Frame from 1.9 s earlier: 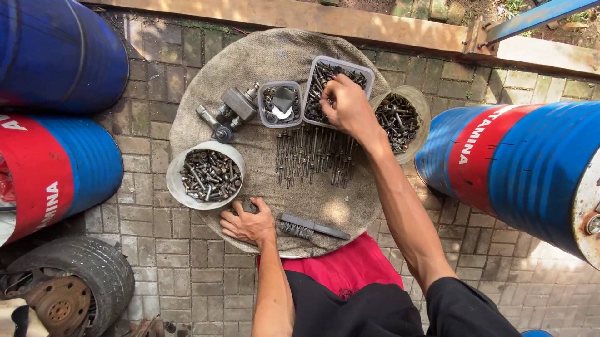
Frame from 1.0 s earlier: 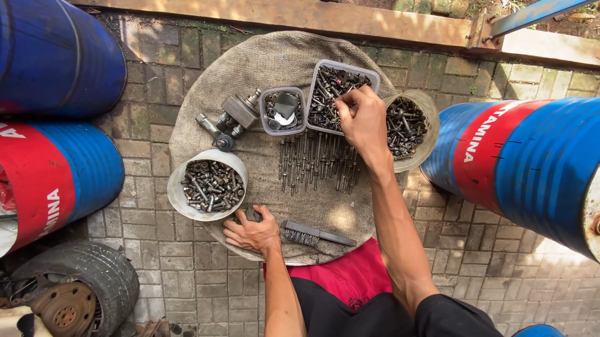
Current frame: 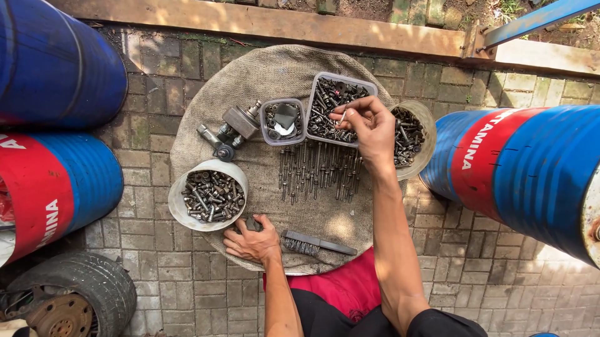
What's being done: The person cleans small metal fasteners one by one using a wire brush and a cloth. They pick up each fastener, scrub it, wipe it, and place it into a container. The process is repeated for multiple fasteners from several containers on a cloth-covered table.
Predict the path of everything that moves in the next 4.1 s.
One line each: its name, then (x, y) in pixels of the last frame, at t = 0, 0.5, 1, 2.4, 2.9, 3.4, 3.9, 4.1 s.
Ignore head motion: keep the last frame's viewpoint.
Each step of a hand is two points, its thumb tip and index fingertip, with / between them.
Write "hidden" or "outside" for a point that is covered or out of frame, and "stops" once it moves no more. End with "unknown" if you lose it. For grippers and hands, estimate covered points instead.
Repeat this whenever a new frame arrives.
long steel bolt: hidden hidden hidden hidden hidden (353, 102) (344, 116) (346, 126)
right hand: (350, 109)/(348, 107) (321, 112)/(329, 109) (323, 108)/(330, 115) (350, 102)/(338, 102) (325, 92)/(327, 90) (362, 96)/(357, 90) (350, 111)/(349, 92) (352, 106)/(343, 105)

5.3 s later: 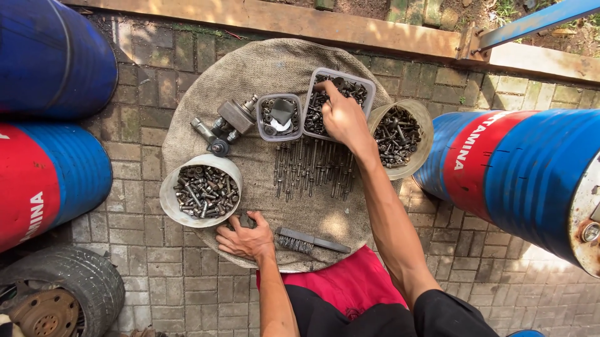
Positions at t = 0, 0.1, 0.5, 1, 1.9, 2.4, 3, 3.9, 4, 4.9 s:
right hand: (327, 108)/(315, 93) (331, 113)/(319, 107) (328, 87)/(331, 84) (351, 84)/(350, 85) (341, 140)/(330, 153) (334, 107)/(334, 104) (346, 125)/(338, 118) (321, 174)/(325, 177) (352, 158)/(353, 168) (382, 140)/(392, 115)

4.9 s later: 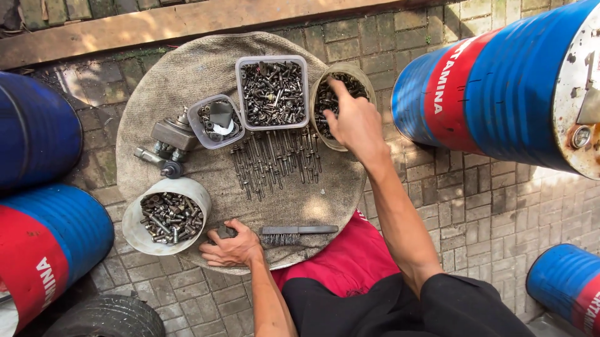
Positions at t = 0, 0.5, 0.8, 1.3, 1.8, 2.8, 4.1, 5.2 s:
right hand: (328, 114)/(331, 85) (344, 105)/(348, 99) (337, 86)/(339, 79) (354, 112)/(355, 107) (355, 136)/(346, 130) (347, 115)/(335, 94) (328, 89)/(342, 83) (383, 117)/(373, 120)

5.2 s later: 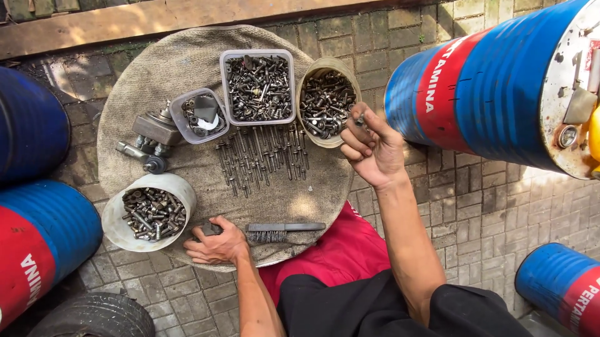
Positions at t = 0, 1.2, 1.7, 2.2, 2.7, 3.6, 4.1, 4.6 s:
right hand: (365, 112)/(356, 115) (344, 96)/(341, 88) (339, 96)/(345, 91) (341, 94)/(342, 98) (342, 110)/(340, 101) (334, 93)/(340, 100) (361, 83)/(361, 76) (343, 91)/(344, 91)

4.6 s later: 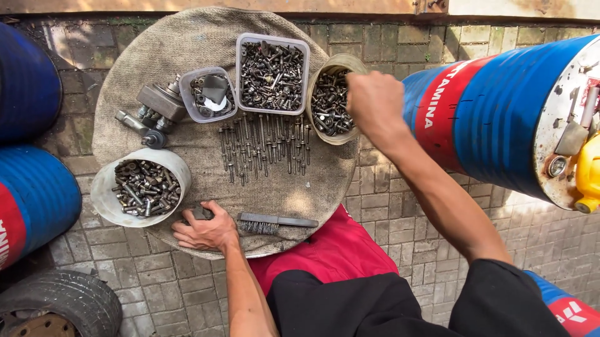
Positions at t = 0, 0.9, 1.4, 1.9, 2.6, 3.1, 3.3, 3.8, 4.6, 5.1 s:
short dark steel bolts: hidden hidden (397, 101) hidden hidden hidden hidden (381, 116) hidden hidden
right hand: (353, 93)/(354, 93) (338, 87)/(344, 85) (398, 73)/(390, 87) (333, 82)/(334, 89) (343, 89)/(344, 98) (335, 82)/(336, 91) (338, 80)/(341, 87) (386, 110)/(378, 112) (318, 142)/(318, 152) (342, 97)/(344, 105)

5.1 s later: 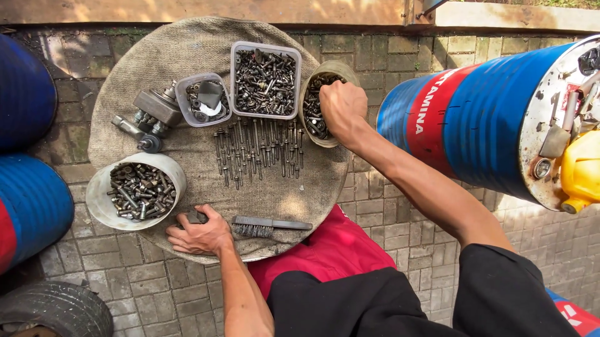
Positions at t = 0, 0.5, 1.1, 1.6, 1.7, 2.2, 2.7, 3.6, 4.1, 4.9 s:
right hand: (335, 102)/(338, 110) (337, 95)/(340, 102) (374, 107)/(362, 108) (346, 109)/(346, 116) (338, 112)/(339, 112) (322, 113)/(319, 108) (325, 92)/(328, 91) (314, 114)/(312, 106) (309, 110)/(307, 102) (326, 106)/(320, 102)

